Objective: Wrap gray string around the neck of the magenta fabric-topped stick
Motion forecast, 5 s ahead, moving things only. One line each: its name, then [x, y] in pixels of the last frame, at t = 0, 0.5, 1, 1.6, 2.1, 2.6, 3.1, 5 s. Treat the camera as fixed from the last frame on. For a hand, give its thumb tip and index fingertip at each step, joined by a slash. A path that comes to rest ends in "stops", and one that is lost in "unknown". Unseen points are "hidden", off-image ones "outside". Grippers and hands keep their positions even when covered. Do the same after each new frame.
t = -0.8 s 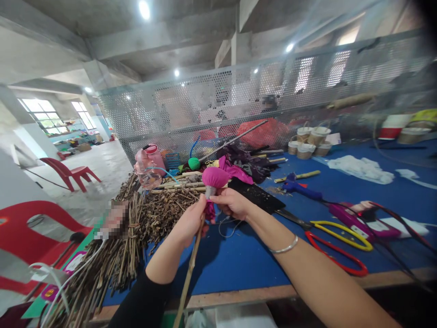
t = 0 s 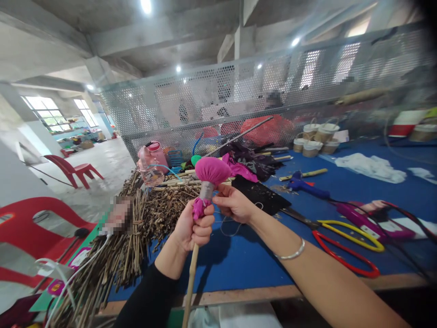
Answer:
magenta fabric-topped stick: [201, 206] [208, 207] [196, 199] [204, 208] [207, 210] [206, 205] [210, 209] [192, 203]
gray string: [229, 228] [230, 227] [229, 222] [233, 226] [233, 226] [233, 227] [234, 227] [246, 270]
left hand: [201, 197]/[203, 213] [201, 195]/[202, 193] [203, 197]/[200, 198] [202, 200]/[204, 211] [203, 200]/[214, 216] [207, 201]/[209, 210] [201, 195]/[214, 211] [192, 190]/[196, 201]
right hand: [212, 199]/[211, 195] [211, 199]/[218, 202] [210, 197]/[214, 199] [211, 201]/[215, 198] [213, 201]/[212, 200] [210, 199]/[209, 198] [210, 200]/[218, 204] unknown

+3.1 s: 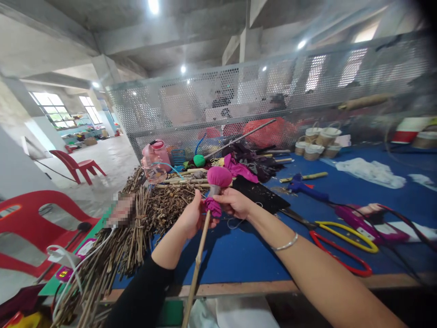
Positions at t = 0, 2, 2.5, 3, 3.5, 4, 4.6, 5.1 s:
magenta fabric-topped stick: [212, 206] [195, 200] [195, 200] [194, 200] [193, 200] [192, 198] [188, 197] [189, 197]
gray string: [234, 224] [244, 264] [257, 228] [257, 222] [264, 218] [261, 219] stops
left hand: [204, 192]/[216, 208] [194, 187]/[198, 199] [194, 188]/[198, 199] [192, 187]/[197, 198] [191, 188]/[197, 198] [191, 186]/[195, 198] [187, 184]/[192, 195] [187, 183]/[193, 196]

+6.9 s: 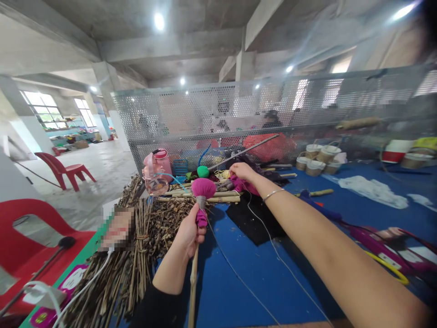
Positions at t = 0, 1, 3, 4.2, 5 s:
magenta fabric-topped stick: [201, 217] [213, 219] hidden [227, 227] [235, 216]
gray string: hidden [255, 297] [268, 286] [270, 293] [271, 287]
left hand: [200, 202]/[204, 216] [212, 203]/[212, 221] unknown

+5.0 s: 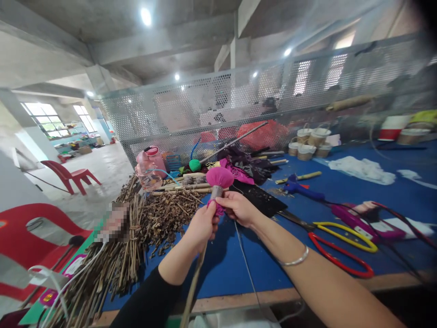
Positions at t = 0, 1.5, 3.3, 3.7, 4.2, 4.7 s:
magenta fabric-topped stick: [214, 201] [203, 206] hidden [209, 210] [206, 211] [211, 209]
gray string: [245, 261] [249, 256] [245, 265] [253, 264] stops
left hand: [217, 200]/[217, 214] [198, 195]/[209, 213] unknown
right hand: [215, 198]/[218, 203] [215, 201]/[217, 207] [214, 203]/[214, 201] [215, 202]/[218, 206] [212, 210]/[218, 213] [212, 206]/[215, 206]

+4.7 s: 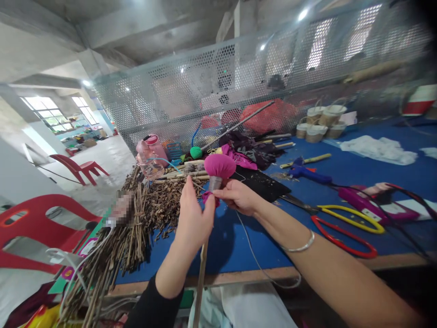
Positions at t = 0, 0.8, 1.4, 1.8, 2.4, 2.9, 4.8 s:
magenta fabric-topped stick: [211, 195] [208, 195] [205, 201] [208, 199] [200, 199] [198, 204] hidden
left hand: [214, 196]/[203, 182] [212, 202]/[214, 212] [205, 204]/[208, 215] [211, 210]/[207, 213] [202, 208]/[199, 199] [195, 207]/[198, 206] unknown
right hand: [212, 192]/[215, 192] [213, 188]/[217, 187] [212, 196]/[216, 190] [207, 196]/[206, 196] [206, 199]/[206, 203] [202, 209]/[203, 213] [213, 201]/[213, 208]

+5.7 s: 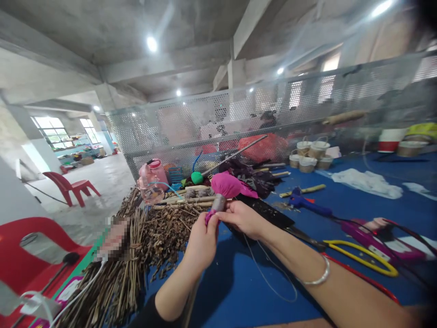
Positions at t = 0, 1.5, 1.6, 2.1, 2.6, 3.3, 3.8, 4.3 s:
magenta fabric-topped stick: [213, 213] [216, 223] [213, 223] [215, 230] [217, 226] [211, 222] [218, 231] [211, 223]
gray string: [266, 278] [258, 274] [254, 264] [254, 267] [257, 270] [251, 257] [252, 265] [258, 262]
left hand: [219, 214]/[218, 224] [215, 219]/[218, 233] [212, 217]/[212, 235] [212, 224]/[205, 249] [212, 217]/[221, 232] [209, 221]/[212, 242] [222, 234]/[225, 246] [216, 230]/[214, 232]
right hand: [213, 216]/[216, 217] [215, 219]/[218, 221] [217, 217]/[220, 222] [221, 228]/[223, 226] [216, 229]/[218, 226] [224, 227]/[229, 228] [225, 233]/[219, 233] [220, 230]/[225, 234]

